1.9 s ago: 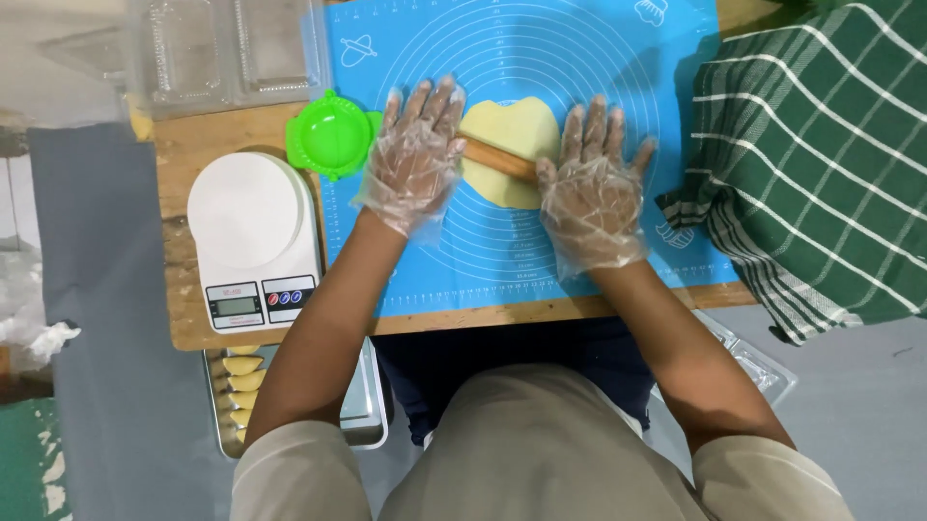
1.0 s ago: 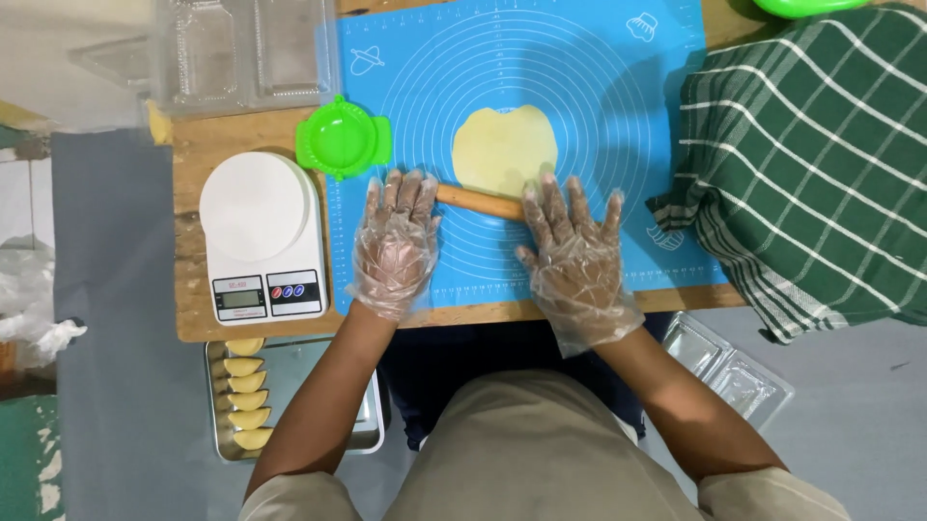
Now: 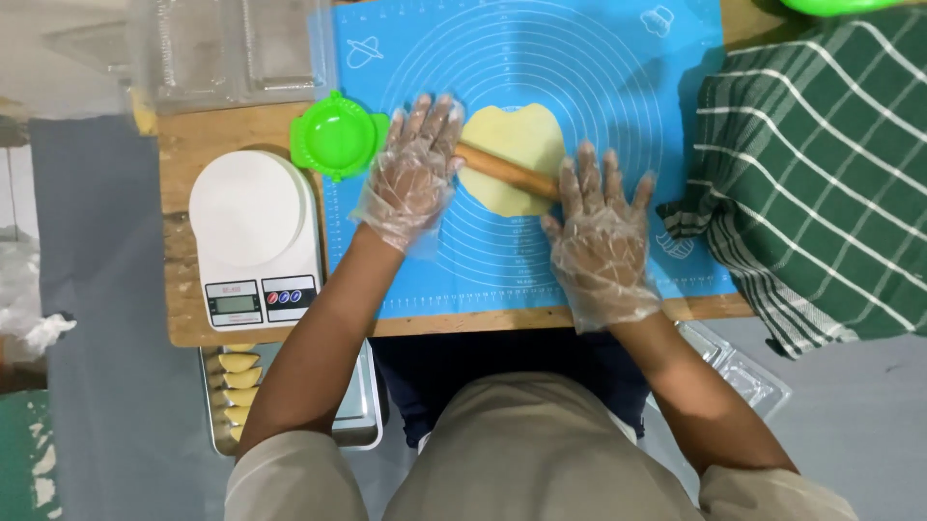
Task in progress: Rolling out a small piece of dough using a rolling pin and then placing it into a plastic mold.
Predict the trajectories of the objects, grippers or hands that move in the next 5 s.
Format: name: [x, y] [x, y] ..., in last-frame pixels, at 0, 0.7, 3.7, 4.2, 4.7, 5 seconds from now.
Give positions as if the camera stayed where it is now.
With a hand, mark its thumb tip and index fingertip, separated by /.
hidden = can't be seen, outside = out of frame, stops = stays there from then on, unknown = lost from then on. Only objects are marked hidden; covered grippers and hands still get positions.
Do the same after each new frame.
wooden rolling pin: [507, 172] [502, 190] [528, 96] [523, 98] [633, 49] [644, 45]
left hand: [465, 161]/[459, 109] [462, 179]/[457, 133] [481, 27]/outside [419, 101]/[426, 81] [465, 123]/[469, 127] [454, 105]/[452, 111]
right hand: [545, 215]/[568, 157] [528, 237]/[557, 174] [559, 53]/[571, 13] [577, 105]/[564, 82] [649, 80]/[660, 56] [639, 87]/[652, 49]

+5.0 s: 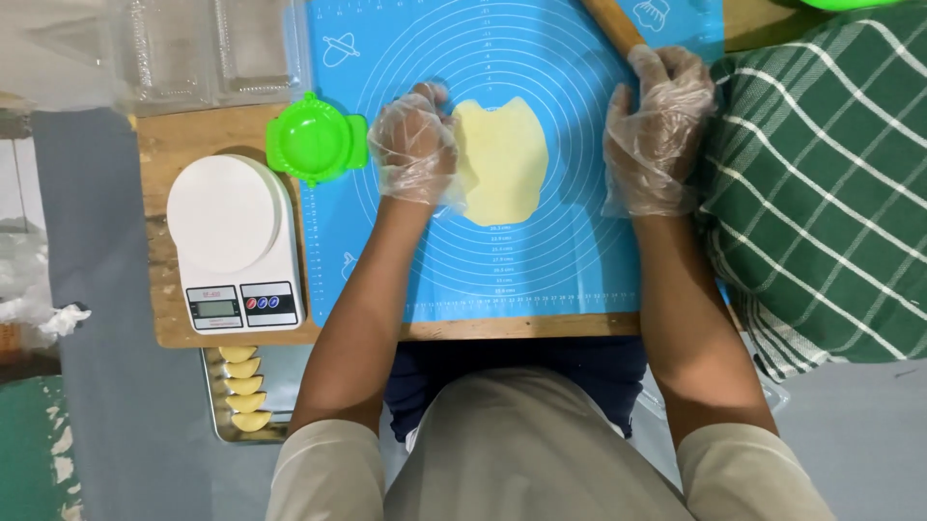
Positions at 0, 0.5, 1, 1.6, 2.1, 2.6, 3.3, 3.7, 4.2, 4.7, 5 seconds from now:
flat yellow dough sheet: [498, 162] [498, 167] [489, 181] [583, 118] [589, 120] [519, 153] [499, 142] [499, 138] [506, 133] stops
green plastic dumpling mold: [316, 140] [316, 140] [316, 140] [345, 135] [515, 151] stops
left hand: [433, 107]/[430, 114] [448, 136]/[464, 121] [416, 129]/[388, 84] [374, 148]/[316, 109] [540, 173]/[504, 73] [485, 160]/[482, 142] [465, 117]/[468, 108] [477, 106]/[479, 99] [483, 96]/[483, 92] [478, 94]/[476, 93] [475, 96]/[475, 93]
right hand: [626, 88]/[639, 48] [516, 154]/[521, 78] [500, 165]/[504, 152] [560, 117]/[585, 109] [555, 129]/[590, 117] [532, 144]/[552, 121] [517, 113]/[524, 98] [508, 105]/[520, 95] [531, 99]/[541, 92] [540, 104]/[545, 83] [541, 145]/[548, 95]

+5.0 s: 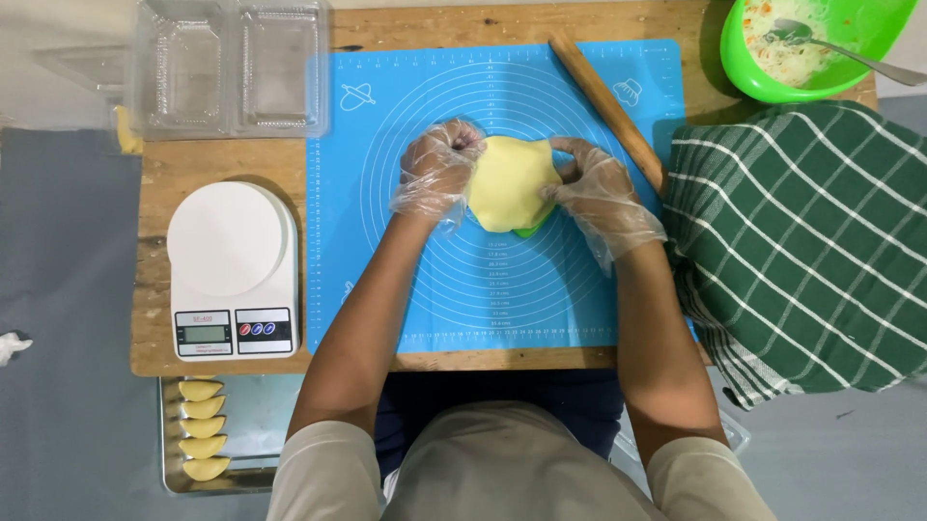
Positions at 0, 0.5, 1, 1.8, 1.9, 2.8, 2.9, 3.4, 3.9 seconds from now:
flat yellow dough sheet: [511, 182] [509, 183] [506, 182] [508, 157] [505, 155] [500, 138] [507, 138] [500, 165] [494, 180]
green plastic dumpling mold: [513, 194] [513, 194] [502, 187] [504, 162] [502, 160] [499, 142] [506, 142] [502, 171] [497, 185]
left hand: [482, 146]/[482, 144] [477, 144]/[477, 143] [458, 200]/[468, 136] [476, 189]/[475, 105] [478, 188]/[471, 100] [482, 158]/[437, 92] [489, 161]/[446, 92] [496, 160]/[486, 136] [503, 171]/[489, 160]
right hand: [540, 192]/[546, 150] [548, 183]/[555, 150] [531, 246]/[544, 135] [542, 198]/[571, 111] [541, 192]/[573, 106] [534, 153]/[570, 109] [518, 160]/[554, 107] [508, 180]/[527, 109] [505, 175]/[523, 121]

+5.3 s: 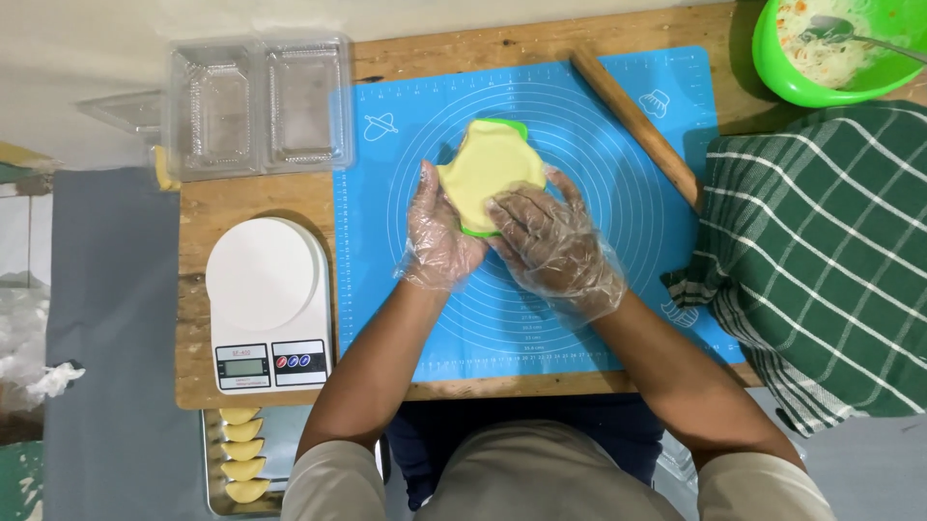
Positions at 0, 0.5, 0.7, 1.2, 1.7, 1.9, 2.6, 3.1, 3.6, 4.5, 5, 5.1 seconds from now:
flat yellow dough sheet: [491, 177] [496, 177] [503, 179] [491, 180] [496, 177] [490, 177] [503, 177] [507, 177] [511, 175] [507, 187] [501, 179] [501, 177]
green plastic dumpling mold: [491, 178] [494, 180] [502, 182] [488, 178] [497, 173] [493, 174] [505, 175] [507, 178] [511, 176] [503, 185] [496, 179] [495, 177]
left hand: [428, 152]/[481, 145] [424, 161]/[496, 159] [414, 143]/[494, 134] [420, 140]/[492, 132] [437, 150]/[489, 135] [423, 148]/[487, 133] [450, 156]/[492, 129] [447, 166]/[485, 132] [464, 167]/[501, 155] [449, 157]/[508, 164] [449, 153]/[499, 154] [458, 154]/[494, 153]
right hand: [488, 236]/[485, 208] [474, 247]/[485, 203] [475, 244]/[493, 200] [490, 229]/[486, 210] [506, 220]/[487, 208] [488, 236]/[484, 207] [499, 226]/[495, 202] [484, 232]/[493, 203] [498, 227]/[505, 197] [487, 241]/[488, 215] [484, 234]/[484, 212] [486, 232]/[488, 214]

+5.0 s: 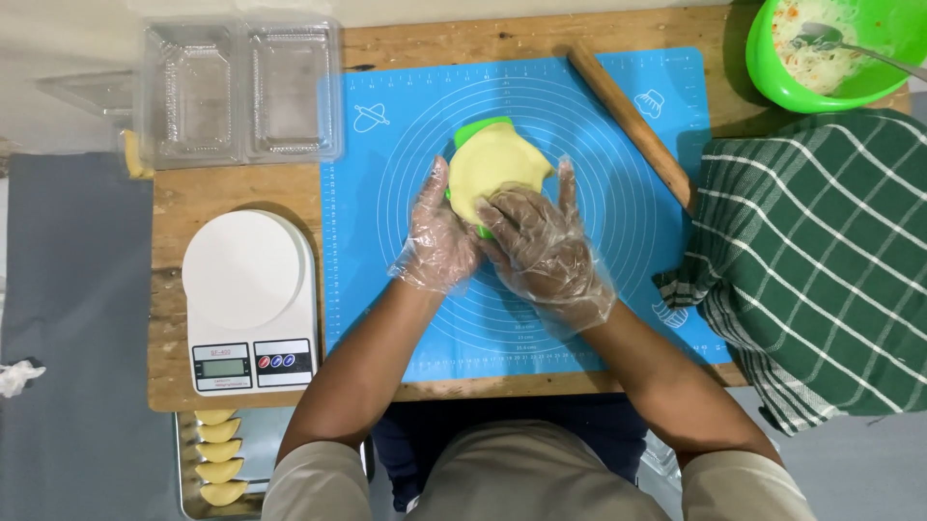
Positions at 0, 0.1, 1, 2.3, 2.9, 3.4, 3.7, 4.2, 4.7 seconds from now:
green plastic dumpling mold: [492, 175] [491, 174] [494, 165] [492, 186] [499, 188] [496, 184] [511, 185] [488, 177] [478, 175]
left hand: [445, 147]/[495, 149] [454, 148]/[490, 148] [485, 183]/[500, 168] [434, 151]/[469, 115] [438, 147]/[489, 120] [407, 141]/[490, 138] [428, 151]/[507, 140] [428, 136]/[500, 145] [422, 124]/[485, 117]
right hand: [478, 231]/[478, 209] [480, 229]/[482, 211] [478, 230]/[493, 191] [484, 226]/[481, 203] [469, 247]/[483, 205] [473, 238]/[481, 201] [468, 248]/[494, 191] [471, 234]/[473, 196] [477, 228]/[470, 198]

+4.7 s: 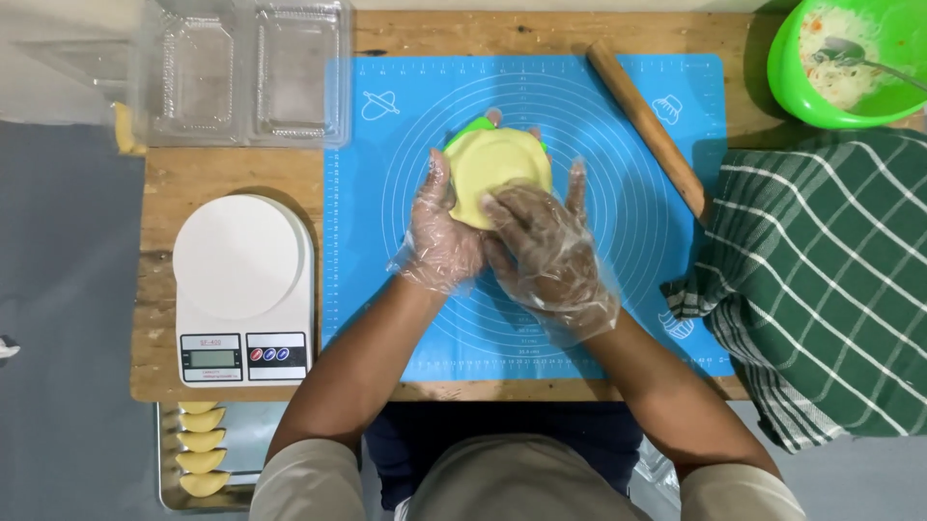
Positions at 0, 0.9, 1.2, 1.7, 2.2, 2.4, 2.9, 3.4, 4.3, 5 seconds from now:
flat yellow dough sheet: [498, 178] [515, 180] [515, 173] [516, 178] [530, 177] [533, 176] [525, 178] [511, 171] [513, 174] [524, 177]
green plastic dumpling mold: [495, 174] [511, 176] [515, 174] [513, 181] [529, 182] [534, 179] [526, 181] [508, 173] [507, 171] [513, 178]
left hand: [441, 116]/[506, 113] [486, 147]/[515, 112] [473, 153]/[499, 109] [477, 157]/[500, 114] [496, 150]/[526, 132] [501, 146]/[532, 136] [476, 134]/[531, 129] [444, 140]/[503, 130] [457, 132]/[512, 141] [461, 142]/[515, 120]
right hand: [486, 228]/[483, 197] [484, 231]/[503, 200] [506, 226]/[493, 199] [488, 235]/[494, 195] [489, 231]/[505, 170] [489, 231]/[504, 172] [477, 238]/[497, 183] [489, 231]/[490, 199] [488, 233]/[489, 194] [489, 222]/[505, 207]

